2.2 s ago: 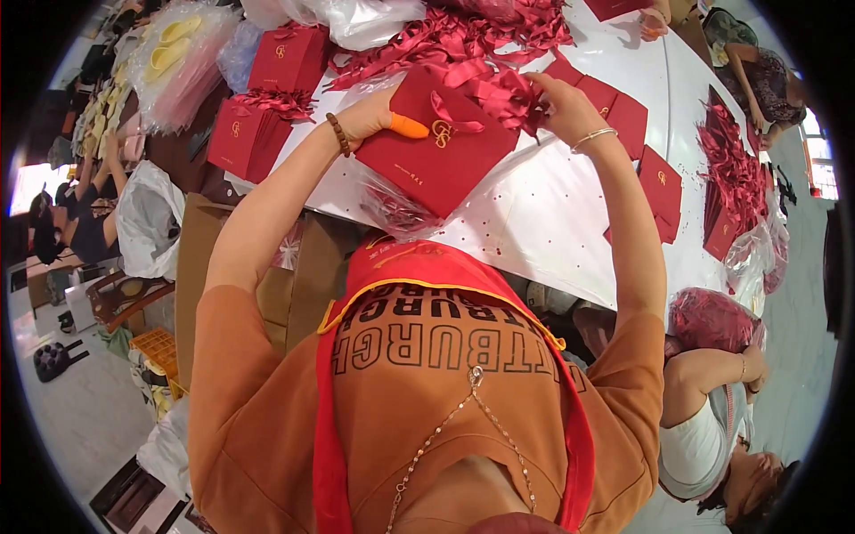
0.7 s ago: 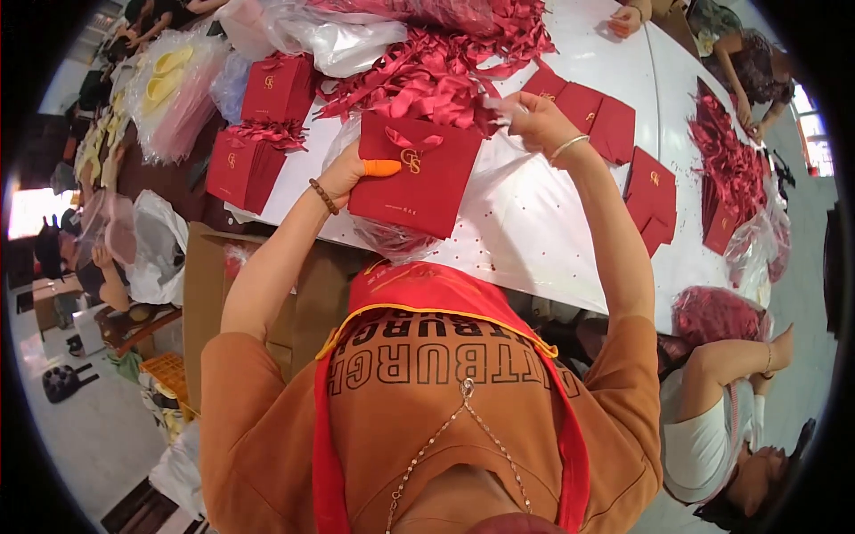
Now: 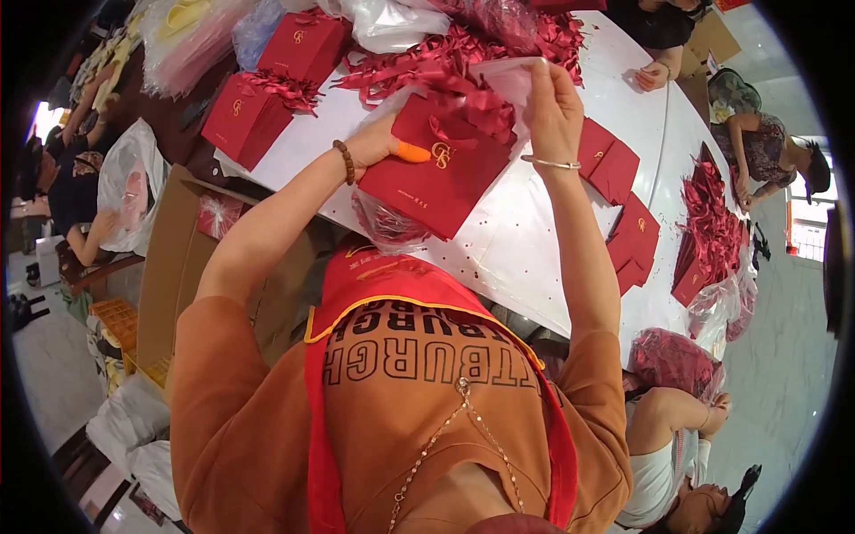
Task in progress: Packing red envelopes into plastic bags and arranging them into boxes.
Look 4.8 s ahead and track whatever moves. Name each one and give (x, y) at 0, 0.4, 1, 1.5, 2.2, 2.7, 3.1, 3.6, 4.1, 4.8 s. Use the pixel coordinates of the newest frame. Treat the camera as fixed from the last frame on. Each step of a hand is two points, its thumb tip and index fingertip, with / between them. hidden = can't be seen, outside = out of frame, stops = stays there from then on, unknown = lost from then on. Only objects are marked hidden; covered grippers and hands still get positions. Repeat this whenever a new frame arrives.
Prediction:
stack of red paper gift bags with ribbon handles: (438, 163) (430, 153) (424, 144) (424, 136) (422, 129) (414, 146) (415, 145) (416, 144) (416, 151) (421, 151)
clear plastic packing bag: (497, 100) (497, 153) (483, 196) (443, 206) (417, 204) (452, 193) (424, 215) (420, 215) (427, 220) (413, 216)
left hand: (426, 155)/(429, 105) (419, 138)/(427, 134) (404, 118)/(414, 127) (413, 117)/(420, 125) (406, 109)/(415, 113) (398, 120)/(409, 125) (399, 118)/(407, 125) (399, 117)/(410, 124) (405, 129)/(414, 127) (419, 134)/(419, 138)
right hand: (532, 68)/(518, 70) (541, 166)/(540, 128) (541, 220)/(538, 191) (475, 191)/(474, 181) (463, 173)/(462, 169) (442, 204)/(446, 200) (410, 264)/(413, 252) (414, 245)/(415, 232) (484, 183)/(455, 166) (451, 162)/(454, 149)

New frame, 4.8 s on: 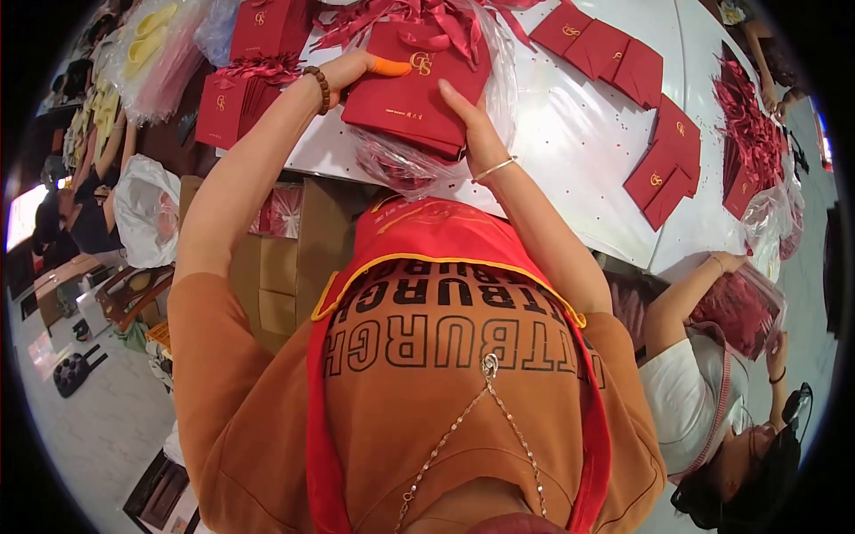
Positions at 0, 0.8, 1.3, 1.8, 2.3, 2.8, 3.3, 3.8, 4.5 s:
clear plastic packing bag: (427, 155) (442, 127) (440, 147) (423, 154) (429, 155) (418, 153) (415, 153) (423, 147) (438, 129)
left hand: (406, 68)/(410, 73) (408, 66)/(409, 69) (403, 73)/(404, 57) (404, 69)/(407, 62) (391, 53)/(396, 51) (389, 47)/(397, 52) (390, 59)/(386, 41) (385, 69)/(383, 46) (391, 76)/(387, 53)
right hand: (449, 87)/(453, 75) (372, 230)/(352, 221) (457, 139)/(473, 129) (479, 73)/(454, 66) (497, 129)/(475, 112) (433, 153)/(463, 116) (428, 154)/(463, 120) (404, 158)/(446, 113) (482, 81)/(481, 60)

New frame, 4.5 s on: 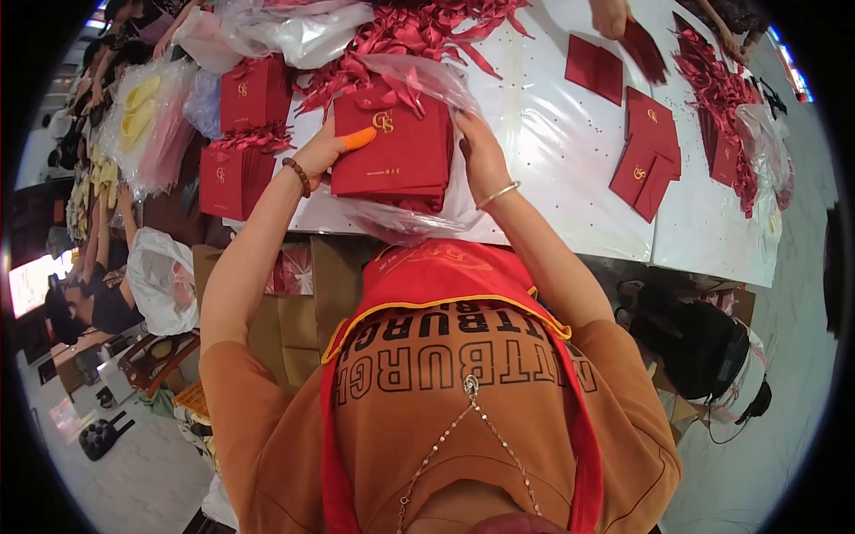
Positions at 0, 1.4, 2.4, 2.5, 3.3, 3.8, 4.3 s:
stack of red paper gift bags with ribbon handles: (391, 144) (405, 141) (405, 144) (404, 145) (392, 135) (389, 141) (391, 105)
clear plastic packing bag: (425, 174) (439, 141) (438, 128) (437, 128) (418, 136) (399, 95) (387, 108)
left hand: (374, 131)/(366, 109) (391, 145)/(381, 106) (399, 134)/(371, 106) (397, 135)/(369, 108) (373, 72)/(375, 74) (339, 2)/(348, 0) (382, 174)/(387, 134)
right hand: (456, 121)/(452, 100) (438, 96)/(428, 96) (480, 52)/(463, 60) (476, 52)/(465, 51) (402, 191)/(377, 156) (403, 192)/(377, 155) (408, 187)/(383, 153)

